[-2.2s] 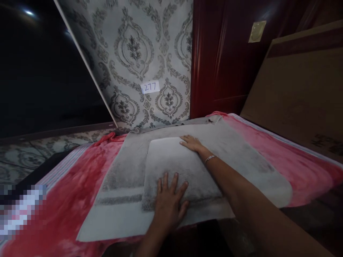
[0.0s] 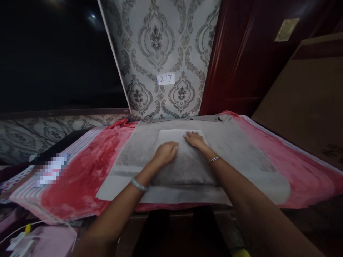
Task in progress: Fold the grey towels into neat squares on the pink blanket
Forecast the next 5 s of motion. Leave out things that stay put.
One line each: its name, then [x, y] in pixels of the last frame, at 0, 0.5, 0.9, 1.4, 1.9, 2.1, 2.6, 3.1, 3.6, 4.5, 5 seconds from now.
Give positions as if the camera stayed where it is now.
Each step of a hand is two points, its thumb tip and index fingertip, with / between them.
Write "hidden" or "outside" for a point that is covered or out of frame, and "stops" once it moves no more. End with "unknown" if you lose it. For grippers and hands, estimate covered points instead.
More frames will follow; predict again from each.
left hand: [176, 147]/[179, 145] [174, 140]/[172, 134] [170, 137]/[168, 135] [160, 131]/[160, 134] [160, 131]/[160, 133] [160, 132]/[160, 134] [175, 135]/[172, 129] [174, 135]/[169, 132] [173, 135]/[168, 132] [177, 156]/[178, 146] [164, 172]/[167, 162]
right hand: [184, 135]/[186, 133] [185, 137]/[186, 133] [191, 136]/[193, 133] [201, 132]/[202, 134] [203, 132]/[202, 134] [203, 134]/[203, 135] [191, 133]/[193, 128] [190, 136]/[192, 132] [190, 136]/[192, 132] [188, 154]/[185, 145] [212, 176]/[208, 165]

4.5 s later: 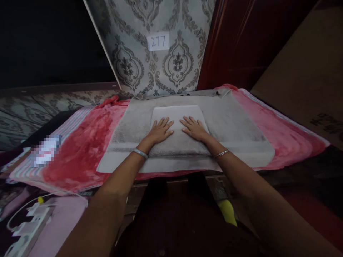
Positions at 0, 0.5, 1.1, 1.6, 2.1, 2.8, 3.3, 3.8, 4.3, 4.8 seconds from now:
left hand: [172, 132]/[173, 122] [160, 147]/[162, 138] [164, 156]/[167, 146] [165, 153]/[170, 148] [167, 155]/[170, 147] [172, 163]/[178, 150] [149, 149]/[151, 144] [153, 146]/[151, 138] [164, 146]/[163, 135] [174, 152]/[174, 140]
right hand: [182, 129]/[180, 121] [205, 148]/[201, 139] [200, 157]/[196, 145] [200, 153]/[194, 145] [199, 155]/[195, 146] [195, 160]/[189, 148] [212, 152]/[210, 144] [210, 147]/[210, 137] [199, 147]/[198, 135] [187, 154]/[186, 141]

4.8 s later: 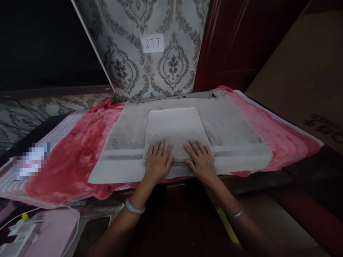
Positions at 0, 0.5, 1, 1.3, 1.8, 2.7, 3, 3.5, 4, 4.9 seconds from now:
small folded grey towel: [176, 134] [176, 134] [175, 134] [174, 134] [163, 151] [151, 165] [151, 155] [170, 139] stops
left hand: [171, 158]/[171, 145] [167, 168]/[172, 165] [177, 166]/[177, 162] [166, 146]/[169, 143] [147, 164]/[142, 159] [121, 169]/[116, 165] [116, 150]/[113, 144] [144, 128]/[139, 126] [155, 123]/[152, 116] [154, 125]/[154, 120]
right hand: [185, 159]/[184, 146] [188, 161]/[183, 148] [189, 151]/[181, 144] [188, 150]/[178, 144] [182, 155]/[176, 148] [169, 126]/[170, 129] [179, 122]/[178, 123] [197, 127]/[197, 127] [166, 120]/[164, 113] [183, 121]/[186, 116]

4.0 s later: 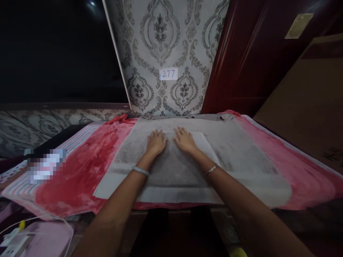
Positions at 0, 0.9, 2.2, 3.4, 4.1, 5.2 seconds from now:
left hand: [166, 140]/[163, 133] [164, 142]/[164, 137] [156, 136]/[156, 134] [158, 137]/[159, 134] [158, 172]/[158, 160] [156, 173]/[154, 161]
right hand: [176, 138]/[175, 131] [192, 140]/[195, 136] [196, 139]/[198, 135] [202, 162]/[202, 152] [162, 176]/[161, 162] [159, 168]/[156, 158]

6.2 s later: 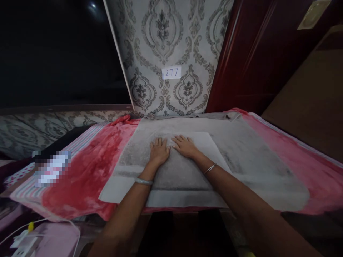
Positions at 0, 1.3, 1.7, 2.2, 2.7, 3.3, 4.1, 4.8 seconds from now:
left hand: [169, 146]/[166, 139] [169, 146]/[167, 139] [177, 164]/[175, 151] [173, 165]/[174, 154] [173, 164]/[174, 155] [156, 183]/[161, 171] [149, 182]/[158, 164] [148, 167]/[157, 155]
right hand: [173, 145]/[172, 138] [182, 159]/[183, 148] [183, 159]/[184, 147] [177, 172]/[178, 158] [214, 173]/[214, 159] [221, 185]/[218, 166] [226, 157]/[222, 152] [229, 175]/[220, 159]

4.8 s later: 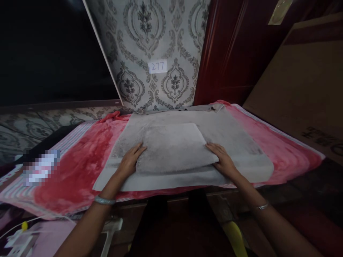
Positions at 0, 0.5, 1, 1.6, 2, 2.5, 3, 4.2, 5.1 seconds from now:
small folded grey towel: [175, 147] [175, 124] [170, 149] stops
left hand: [139, 159]/[147, 147] [137, 124]/[138, 120] [147, 133]/[145, 129] [158, 141]/[158, 134] [158, 142]/[159, 136] [156, 141]/[156, 141] [157, 131]/[158, 124] [167, 143]/[167, 134] [153, 150]/[152, 141]
right hand: [211, 159]/[204, 146] [216, 116]/[214, 114] [194, 128]/[195, 130] [168, 139]/[168, 132] [177, 151]/[176, 141] [185, 148]/[183, 151] [166, 130]/[164, 123] [172, 144]/[172, 135] [157, 137]/[156, 130]

